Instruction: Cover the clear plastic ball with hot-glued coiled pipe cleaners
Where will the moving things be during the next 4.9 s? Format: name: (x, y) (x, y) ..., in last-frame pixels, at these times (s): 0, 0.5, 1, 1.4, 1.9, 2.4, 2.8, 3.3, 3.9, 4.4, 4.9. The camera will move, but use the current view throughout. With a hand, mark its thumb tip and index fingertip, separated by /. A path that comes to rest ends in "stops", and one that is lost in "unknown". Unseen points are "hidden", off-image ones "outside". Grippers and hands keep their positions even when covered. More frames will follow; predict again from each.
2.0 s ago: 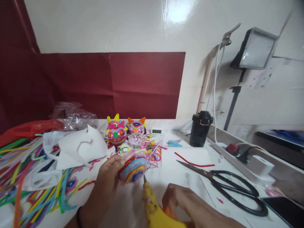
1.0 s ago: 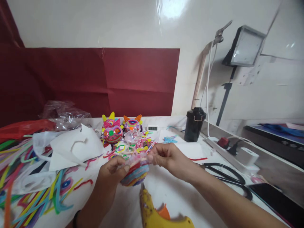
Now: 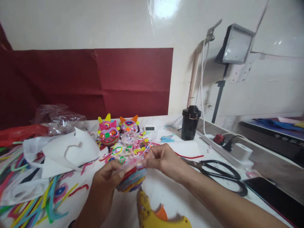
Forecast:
clear plastic ball with coiled pipe cleaners: (132, 175) (131, 176) (133, 178) (135, 180) (138, 181) (139, 189) (139, 187) (140, 187) (141, 185) stops
left hand: (126, 169)/(121, 174) (126, 170)/(120, 174) (124, 170)/(121, 173) (124, 171)/(125, 172) (126, 168)/(129, 170) (139, 180)/(136, 182) (139, 178)/(135, 182) (140, 179)/(136, 183) (140, 184)/(139, 180) (137, 181)/(139, 175) (139, 181)/(138, 173)
right hand: (137, 167)/(147, 165) (139, 167)/(148, 165) (139, 167)/(140, 158) (140, 170)/(141, 164) (143, 170)/(143, 165) (135, 193)/(139, 179) (138, 188)/(136, 176) (143, 188)/(136, 174) (143, 185)/(137, 170) (145, 185)/(138, 167) (143, 182)/(142, 162)

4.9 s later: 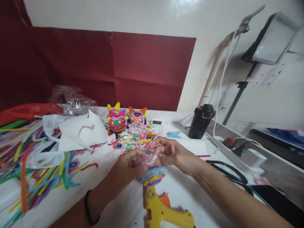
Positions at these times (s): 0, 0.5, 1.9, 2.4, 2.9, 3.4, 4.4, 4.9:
clear plastic ball with coiled pipe cleaners: (151, 169) (150, 168) (149, 167) (147, 164) (144, 162) (146, 159) (146, 160) (141, 153)
left hand: (149, 166)/(147, 159) (150, 165)/(146, 159) (149, 159)/(145, 153) (146, 154)/(142, 151) (144, 154)/(139, 151) (143, 154)/(136, 151) (144, 152)/(141, 153) (139, 146)/(135, 147)
right hand: (155, 167)/(153, 150) (155, 167)/(155, 153) (155, 164)/(153, 156) (156, 160)/(150, 153) (153, 160)/(148, 162) (153, 159)/(149, 144) (153, 155)/(149, 142) (156, 221)/(159, 206)

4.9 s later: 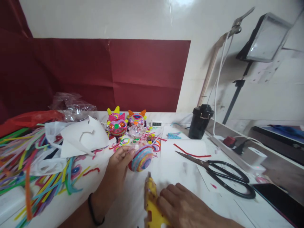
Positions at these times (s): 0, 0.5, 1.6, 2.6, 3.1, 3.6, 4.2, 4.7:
yellow hot glue gun: (154, 208) (155, 209) (173, 150) (173, 151) (172, 152) stops
left hand: (138, 150)/(135, 150) (135, 149)/(133, 151) (138, 153)/(134, 154) (140, 154)/(135, 155) stops
right hand: (159, 224)/(161, 209) outside/(154, 211) (184, 154)/(171, 148) (182, 154)/(169, 149) (183, 158)/(176, 150) (183, 161)/(176, 149) (181, 160)/(179, 146) (183, 161)/(181, 145)

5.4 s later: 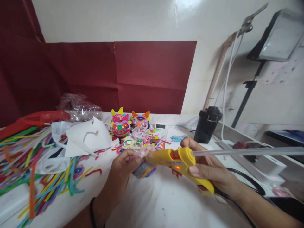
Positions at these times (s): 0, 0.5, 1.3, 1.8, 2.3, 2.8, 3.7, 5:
yellow hot glue gun: (178, 161) (178, 162) (179, 161) (178, 163) (179, 162) (177, 163) (178, 164) (160, 211)
right hand: (189, 172)/(187, 153) (188, 171)/(188, 154) (190, 171)/(192, 154) (191, 176)/(192, 157) (191, 176)/(193, 156) (193, 179)/(192, 156) (193, 178)/(191, 157) outside/(179, 226)

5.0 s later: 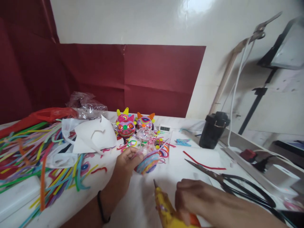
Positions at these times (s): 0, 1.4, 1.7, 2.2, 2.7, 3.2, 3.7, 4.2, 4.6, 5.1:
clear plastic ball with coiled pipe cleaners: (147, 160) (154, 169) (153, 170) (154, 174) (154, 175) (154, 175) (155, 177) (158, 178) (160, 178) (162, 178)
yellow hot glue gun: (168, 213) (168, 222) stops
left hand: (145, 154)/(141, 156) (154, 163)/(150, 167) (154, 166)/(149, 167) (155, 170)/(147, 170) (155, 171)/(148, 171) (153, 173)/(148, 172) (154, 175)/(150, 174) (159, 170)/(158, 170) (159, 172)/(159, 170) (160, 172)/(161, 169)
right hand: outside (163, 172)/(157, 168) (164, 174)/(157, 170) (165, 179)/(158, 175) (165, 173)/(160, 168) (160, 174)/(154, 157) (162, 179)/(158, 158) (166, 173)/(163, 153) (167, 172)/(164, 152) (169, 172)/(165, 152)

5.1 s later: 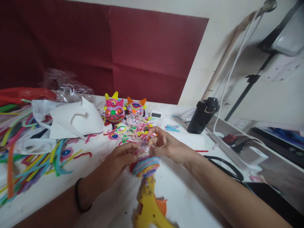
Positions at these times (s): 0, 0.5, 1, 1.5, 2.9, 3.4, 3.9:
clear plastic ball with coiled pipe cleaners: (145, 162) (144, 162) (144, 162) (143, 161) (114, 130) (115, 131) hidden
short red pipe cleaner: hidden hidden hidden hidden hidden (152, 127) (162, 130)
left hand: (142, 156)/(144, 153) (146, 156)/(142, 157) (145, 155)/(142, 156) (145, 156)/(140, 157) (110, 126)/(107, 128) (111, 127)/(108, 130) unknown
right hand: (152, 156)/(150, 137) (150, 159)/(148, 137) (150, 159)/(148, 138) (149, 159)/(148, 138) (149, 124)/(149, 122) (149, 125)/(149, 122) (161, 126)/(162, 127)

